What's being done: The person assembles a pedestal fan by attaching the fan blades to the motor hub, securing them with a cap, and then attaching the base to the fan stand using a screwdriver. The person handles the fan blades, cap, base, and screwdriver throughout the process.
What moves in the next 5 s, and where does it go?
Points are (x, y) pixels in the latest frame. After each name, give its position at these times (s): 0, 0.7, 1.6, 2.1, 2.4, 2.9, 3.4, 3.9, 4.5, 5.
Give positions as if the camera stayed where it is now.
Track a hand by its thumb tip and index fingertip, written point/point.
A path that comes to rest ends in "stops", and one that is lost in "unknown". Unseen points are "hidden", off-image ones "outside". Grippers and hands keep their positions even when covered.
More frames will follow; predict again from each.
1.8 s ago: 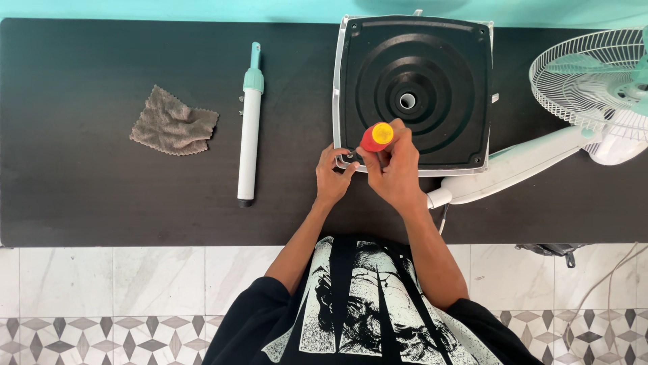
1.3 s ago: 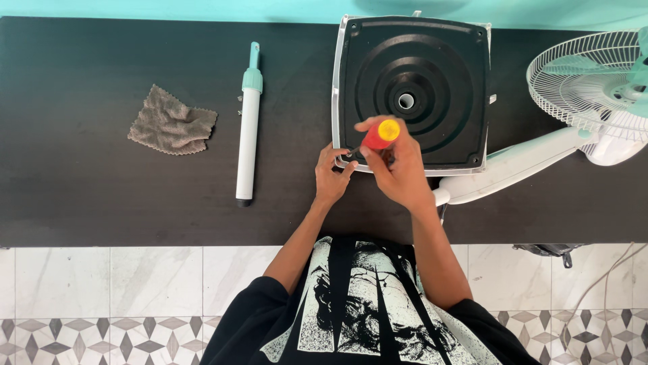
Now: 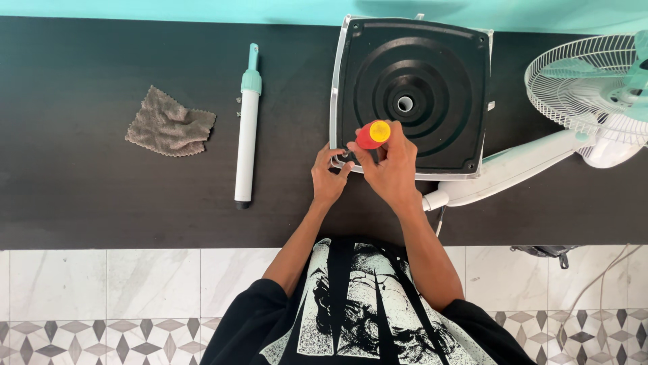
red and yellow screwdriver: (370, 138) (377, 140) (382, 129) (390, 148) (384, 146) (384, 152) (469, 163) (572, 228) (562, 248) (566, 232)
small metal screw: (345, 155) (345, 154) (342, 156) (334, 167) stops
small metal screw: (238, 115) (238, 115) (238, 115) (238, 115) (238, 115) (262, 117) (284, 119) (445, 162) (467, 175) (458, 183)
left hand: (351, 163)/(343, 151) (350, 162)/(342, 150) (350, 163)/(341, 153) (309, 157)/(309, 146) (216, 135)/(218, 125) (219, 133)/(218, 128) (281, 125)/(282, 119) (430, 161)/(430, 157) (441, 176)/(447, 173) (434, 186)/(437, 182)
right hand: (349, 142)/(372, 132) (368, 154)/(367, 121) (358, 135)/(385, 129) (363, 142)/(377, 140) (359, 144)/(373, 137) (362, 150)/(374, 143) (451, 154)/(463, 154) (558, 213)/(569, 220) (551, 232)/(564, 238) (554, 219)/(566, 221)

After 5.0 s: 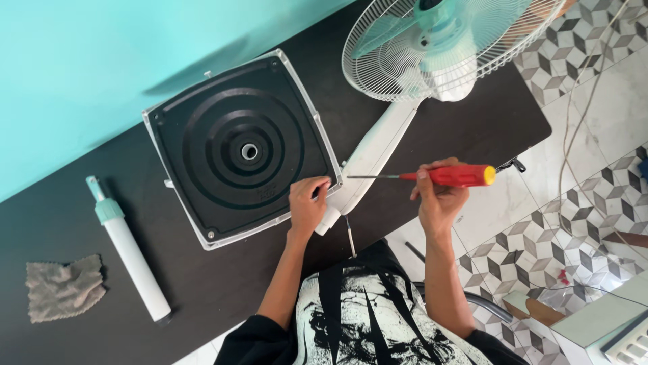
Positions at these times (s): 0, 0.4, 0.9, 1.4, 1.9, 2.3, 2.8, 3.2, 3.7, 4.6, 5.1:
red and yellow screwdriver: (437, 176) (435, 169) (426, 167) (427, 165) (427, 165) (427, 165) (425, 171) (414, 183) (407, 163) (402, 155) (388, 157)
right hand: (423, 170)/(434, 166) (421, 163)/(430, 160) (412, 160)/(421, 158) (413, 158)/(421, 155) (413, 159)/(421, 156) (412, 158)/(420, 155) (410, 166)/(421, 160) (404, 184)/(412, 172) (393, 164)/(403, 153) (388, 155)/(399, 144) (358, 159)/(383, 153)

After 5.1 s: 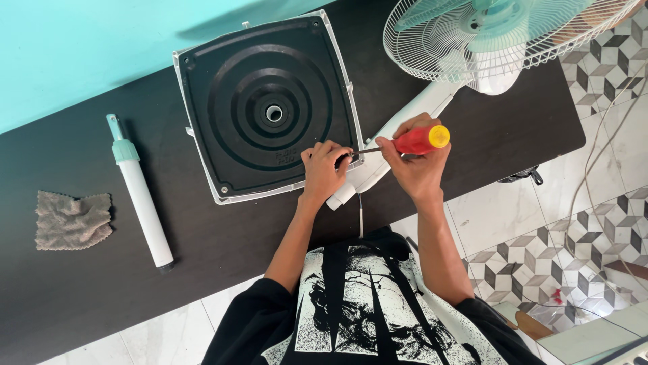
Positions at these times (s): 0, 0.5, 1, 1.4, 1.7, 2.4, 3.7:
red and yellow screwdriver: (409, 143) (408, 135) (406, 143) (412, 143) (408, 139) (393, 136) (398, 142)
left hand: (350, 159)/(352, 154) (352, 175)/(350, 149) (351, 171)/(347, 152) stops
right hand: (377, 141)/(405, 138) (398, 147)/(401, 122) (375, 144)/(397, 134) (381, 138)/(407, 134) (391, 144)/(393, 128) (382, 150)/(382, 134) (371, 148)/(395, 140)

